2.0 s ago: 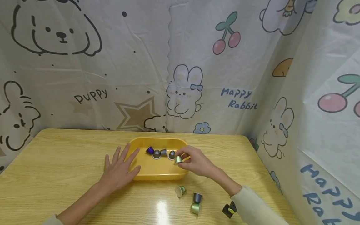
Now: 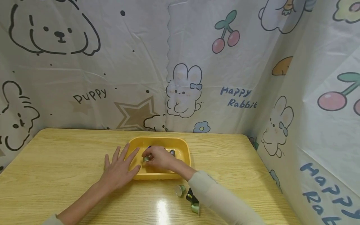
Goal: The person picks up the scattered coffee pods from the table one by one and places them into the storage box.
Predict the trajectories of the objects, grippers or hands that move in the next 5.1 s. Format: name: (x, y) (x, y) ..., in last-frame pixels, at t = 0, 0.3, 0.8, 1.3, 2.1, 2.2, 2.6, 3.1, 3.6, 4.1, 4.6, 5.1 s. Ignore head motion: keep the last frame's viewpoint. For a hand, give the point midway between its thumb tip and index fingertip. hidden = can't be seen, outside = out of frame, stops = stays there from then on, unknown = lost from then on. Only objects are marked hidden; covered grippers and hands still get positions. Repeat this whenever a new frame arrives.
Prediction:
right hand: (145, 159) (143, 161) (143, 162) (142, 163) (146, 159) (148, 158) (160, 158) (185, 163) (196, 179) (194, 191) (193, 195) (194, 196)

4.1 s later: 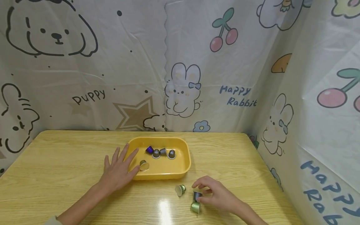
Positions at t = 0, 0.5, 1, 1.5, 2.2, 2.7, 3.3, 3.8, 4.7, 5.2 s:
dark blue-gray coffee pod: (197, 196) (197, 197) (198, 198) (199, 197) (201, 194) (200, 186) (193, 175) (185, 165) (164, 159) (159, 160)
right hand: (194, 190) (193, 194) (194, 196) (195, 194) (197, 194) (197, 186) (191, 175) (183, 166) (162, 160) (157, 161)

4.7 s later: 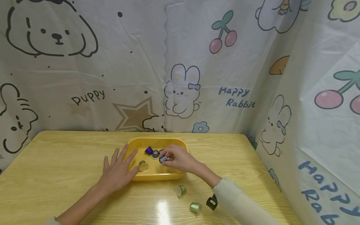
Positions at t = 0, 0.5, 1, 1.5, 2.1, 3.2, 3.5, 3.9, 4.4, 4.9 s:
dark blue-gray coffee pod: (163, 159) (158, 161) (154, 163) (154, 164) (153, 164) (155, 172) stops
right hand: (161, 161) (157, 161) (152, 164) (152, 164) (152, 164) (160, 156) (166, 157) (177, 164) (183, 183) (183, 197)

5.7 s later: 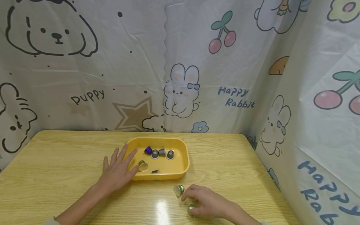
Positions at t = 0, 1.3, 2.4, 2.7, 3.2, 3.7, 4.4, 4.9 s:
green coffee pod: (192, 210) (193, 200) (187, 168) (181, 161) (172, 152) (167, 147) (163, 151) (162, 154)
right hand: (185, 204) (188, 202) (182, 171) (176, 164) (167, 156) (163, 150) (159, 154) (158, 157)

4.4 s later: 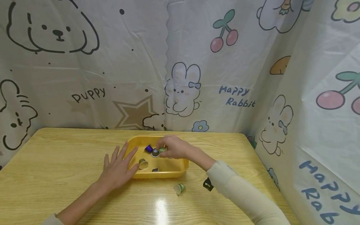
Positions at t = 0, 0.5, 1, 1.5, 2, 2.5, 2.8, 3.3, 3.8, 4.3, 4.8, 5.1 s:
green coffee pod: (163, 150) (162, 153) (162, 157) (162, 160) (162, 161) (162, 162) (163, 161) (164, 162) (163, 166) stops
right hand: (159, 153) (158, 155) (159, 159) (159, 163) (159, 164) (159, 164) (160, 164) (162, 162) (169, 159) (176, 157) (185, 166) (186, 172)

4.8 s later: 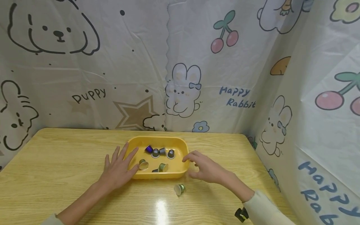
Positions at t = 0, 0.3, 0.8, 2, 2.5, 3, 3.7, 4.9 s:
green coffee pod: (179, 189) (179, 189) (179, 189) (179, 189) (181, 191) (181, 192) (183, 174) (180, 155)
right hand: (185, 166) (186, 173) (186, 180) (177, 189) (179, 192) (179, 192) (181, 176) (179, 156)

